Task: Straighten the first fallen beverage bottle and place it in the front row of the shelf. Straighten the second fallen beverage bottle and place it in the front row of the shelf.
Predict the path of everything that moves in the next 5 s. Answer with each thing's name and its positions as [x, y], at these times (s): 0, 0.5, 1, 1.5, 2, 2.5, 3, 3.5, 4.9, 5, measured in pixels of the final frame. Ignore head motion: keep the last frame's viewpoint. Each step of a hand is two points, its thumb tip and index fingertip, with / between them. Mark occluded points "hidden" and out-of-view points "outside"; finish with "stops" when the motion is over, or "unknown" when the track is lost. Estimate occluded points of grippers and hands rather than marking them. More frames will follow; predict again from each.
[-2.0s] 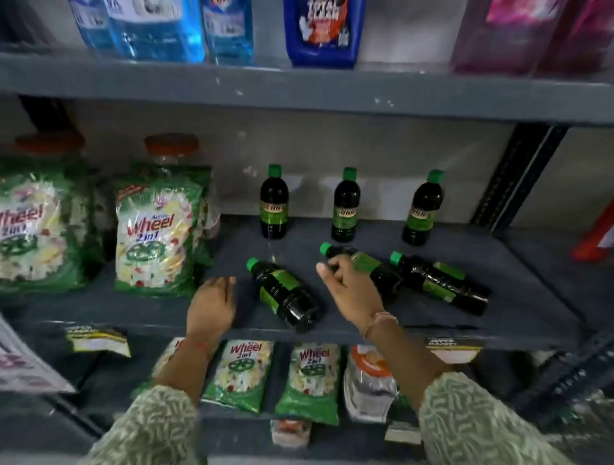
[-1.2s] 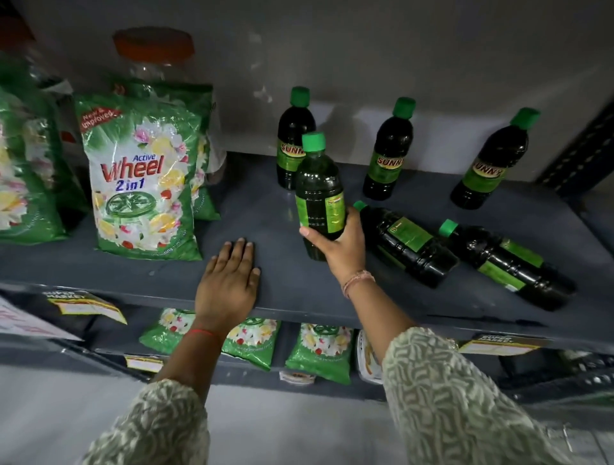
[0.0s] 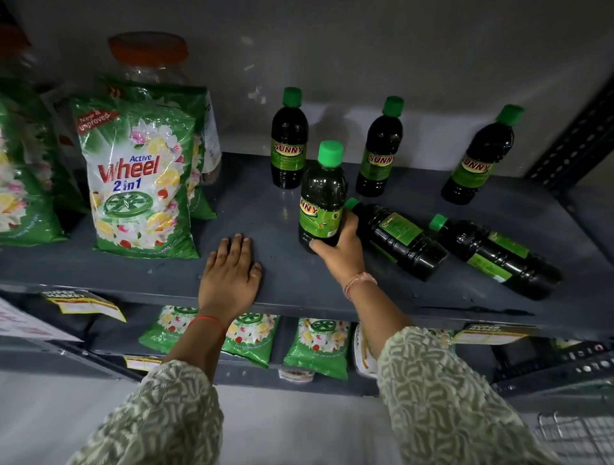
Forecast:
dark Sunny bottle with green cap: [322, 200] [319, 199] [320, 199] [321, 243] stops
dark Sunny bottle with green cap: [399, 239] [399, 239] [399, 239] [399, 239] [394, 236] [400, 201] [399, 204] [396, 202] [391, 216] [394, 231]
left hand: [257, 263]/[246, 234] [255, 263]/[245, 235] [257, 259]/[246, 234] [256, 260]/[245, 236] [272, 261]/[261, 236] stops
right hand: [306, 239]/[336, 210] [315, 245]/[329, 215] [304, 245]/[325, 223] [306, 296]/[328, 267] [382, 257]/[408, 223] [366, 225]/[409, 216] [366, 235]/[426, 209] [364, 239]/[414, 210] [372, 260]/[394, 237] [373, 277]/[394, 255]

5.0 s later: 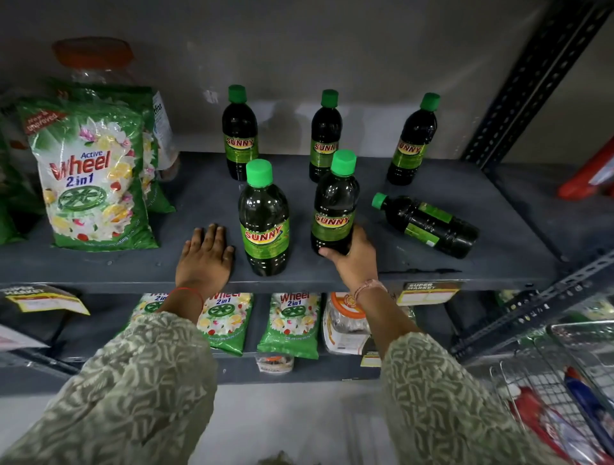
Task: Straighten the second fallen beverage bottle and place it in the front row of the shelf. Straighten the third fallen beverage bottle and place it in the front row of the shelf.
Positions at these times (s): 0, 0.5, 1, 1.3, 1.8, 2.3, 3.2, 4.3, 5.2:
dark Sunny bottle with green cap: [335, 207] [333, 223] [333, 223] [333, 223] [333, 223] [333, 223] [333, 223] [333, 223] [327, 225]
dark Sunny bottle with green cap: [428, 224] [428, 224] [421, 223] [408, 180] [401, 181] [393, 184] [388, 184] [400, 216] [419, 227]
left hand: [229, 245]/[219, 223] [234, 250]/[227, 228] [232, 250]/[227, 228] [232, 249]/[225, 229] [233, 248]/[226, 228] [232, 250]/[226, 227] [231, 250]/[226, 227] [232, 250]/[226, 228] [344, 273]/[315, 255]
right hand: [321, 250]/[339, 230] [324, 266]/[360, 231] [406, 242]/[427, 210] [377, 190]/[413, 184] [375, 209]/[409, 188] [380, 223]/[397, 203] [379, 226]/[392, 200] [374, 258]/[396, 237] [390, 269]/[418, 248]

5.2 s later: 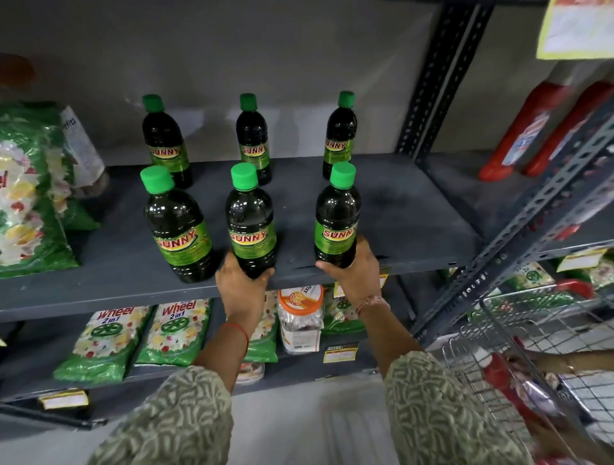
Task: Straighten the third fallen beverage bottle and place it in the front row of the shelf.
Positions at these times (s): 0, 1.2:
dark Sunny bottle with green cap: [250, 225] [275, 220]
dark Sunny bottle with green cap: [338, 219] [386, 214]
left hand: [274, 271]/[245, 257] [216, 268]/[176, 246]
right hand: [317, 262]/[345, 239] [260, 270]/[286, 236]

